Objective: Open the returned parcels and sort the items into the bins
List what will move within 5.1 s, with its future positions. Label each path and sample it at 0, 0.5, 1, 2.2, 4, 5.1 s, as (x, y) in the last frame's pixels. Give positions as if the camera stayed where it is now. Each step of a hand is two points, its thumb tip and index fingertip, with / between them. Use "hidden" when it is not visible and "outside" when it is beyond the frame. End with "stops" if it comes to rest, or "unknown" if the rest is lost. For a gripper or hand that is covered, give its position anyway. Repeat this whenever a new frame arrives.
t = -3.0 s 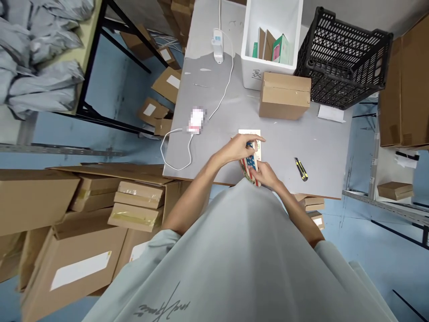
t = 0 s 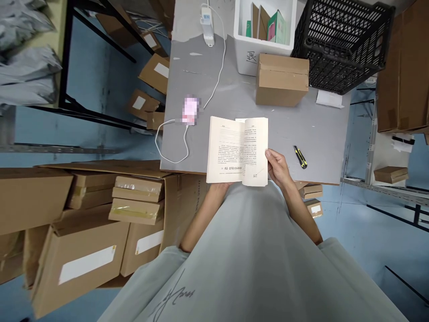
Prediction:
book with US flag cover: (238, 152) (239, 150) (254, 149) (277, 152) (286, 148) (286, 148)
cream and pink illustrated book: (250, 121) (250, 121) (250, 121) (251, 130) (260, 147) (272, 148)
right hand: (266, 151)/(262, 160) (268, 149)/(263, 159) (272, 146)/(263, 153) (282, 155)/(284, 153) (266, 141)/(245, 147) (281, 144)/(262, 146)

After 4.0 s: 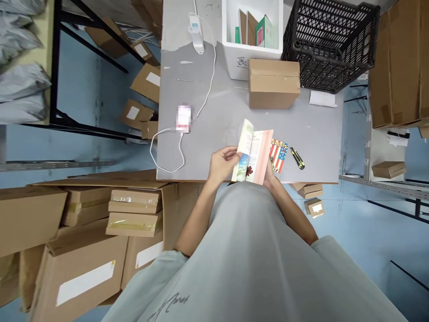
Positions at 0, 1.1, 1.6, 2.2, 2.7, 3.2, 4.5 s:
cream and pink illustrated book: (253, 155) (258, 155) (273, 161) (272, 157) (265, 152) (246, 130) (244, 27)
left hand: (246, 155)/(242, 151) (244, 158)/(245, 156) (266, 162)/(264, 158) (271, 159)/(265, 155) (263, 147)/(256, 151) (238, 125)/(235, 128) (233, 50)/(230, 37)
right hand: (261, 146)/(241, 153) (277, 148)/(257, 150) (275, 163)/(275, 162) (278, 164)/(278, 160) (268, 161)/(267, 155) (250, 138)/(249, 137) (268, 48)/(267, 45)

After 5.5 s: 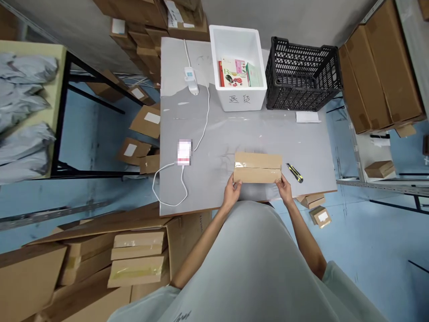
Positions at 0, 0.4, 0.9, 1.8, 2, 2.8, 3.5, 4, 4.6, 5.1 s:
taped brown cardboard box: (257, 167) (261, 172) (264, 175) (264, 180) (261, 179) (263, 180) (262, 175) (263, 177) (252, 173) (267, 175)
left hand: (241, 180)/(236, 171) (245, 188)/(239, 179) unknown
right hand: (275, 179)/(276, 170) (279, 184)/(282, 172) (286, 171)/(281, 164) (288, 179)/(284, 170) (283, 178)/(280, 171) (284, 179)/(280, 174) (281, 189)/(280, 177) (284, 174)/(280, 177) (273, 173)/(269, 169) (286, 179)/(282, 167)

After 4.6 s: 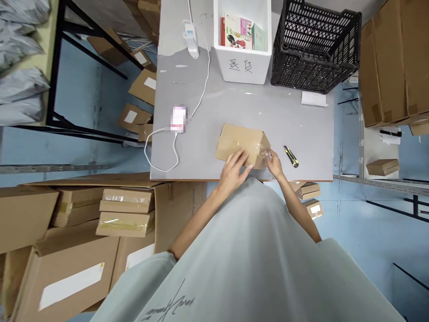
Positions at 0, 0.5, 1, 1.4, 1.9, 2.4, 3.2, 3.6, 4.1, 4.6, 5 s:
taped brown cardboard box: (243, 147) (259, 151) (255, 158) (254, 155) (253, 154) (253, 149) (256, 151) (258, 151) stops
yellow and black utility knife: (291, 157) (291, 157) (291, 157) (291, 157) (291, 157) (291, 157) (291, 157) (290, 153) (297, 148) (250, 153) (249, 153)
left hand: (252, 166)/(250, 153) (246, 160)/(239, 145) (239, 147)/(238, 142) (236, 149)/(235, 148) (235, 164)/(237, 155) (237, 151)/(236, 146) (263, 173)/(268, 162) (247, 165)/(242, 145) (244, 167)/(241, 151) stops
right hand: (265, 150)/(263, 148) (276, 156)/(276, 146) (269, 153)/(269, 144) (270, 151)/(268, 151) (275, 164)/(271, 156) (270, 153)/(269, 146) (277, 159)/(273, 157) (289, 155)/(289, 150) (295, 147)/(295, 148) (252, 158)/(249, 152) (251, 157)/(249, 153)

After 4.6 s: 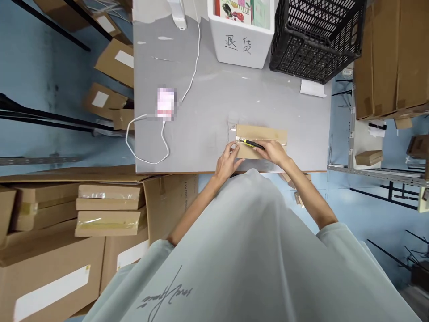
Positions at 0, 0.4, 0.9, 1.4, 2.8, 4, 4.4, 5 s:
yellow and black utility knife: (252, 143) (249, 144) (248, 145) (267, 142) (301, 149) hidden hidden (297, 147)
left hand: (243, 159)/(240, 145) (244, 158)/(242, 144) (245, 159)/(242, 144) (244, 157)/(239, 143) (265, 163)/(272, 131) (250, 142)/(237, 126) (256, 163)/(253, 134) (257, 161)/(260, 128)
right hand: (254, 148)/(250, 142) (253, 147)/(249, 143) (253, 147)/(251, 143) (267, 142)/(267, 143) (291, 153)/(285, 147) unknown

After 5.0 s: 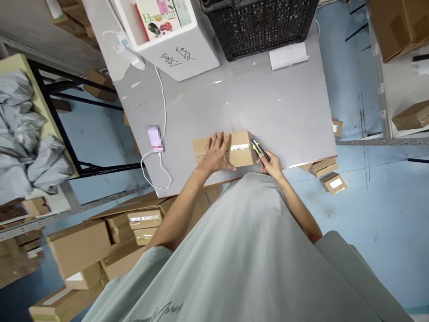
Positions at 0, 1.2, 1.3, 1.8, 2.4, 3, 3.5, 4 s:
taped brown cardboard box: (225, 150) (224, 150) (224, 150) (212, 143) (216, 150) (221, 145) (215, 142) (223, 144)
yellow and black utility knife: (260, 151) (253, 145) (254, 145) (245, 147) (272, 146) (272, 136) (267, 144) (267, 144)
left hand: (235, 171)/(228, 134) (211, 168)/(200, 157) (210, 168)/(203, 158) unknown
right hand: (258, 152)/(258, 156) (250, 152)/(256, 154) (250, 152)/(256, 154) (240, 152)/(248, 155) (264, 152)/(268, 153) (272, 136)/(274, 131) (231, 140)/(235, 137) (241, 138)/(246, 143)

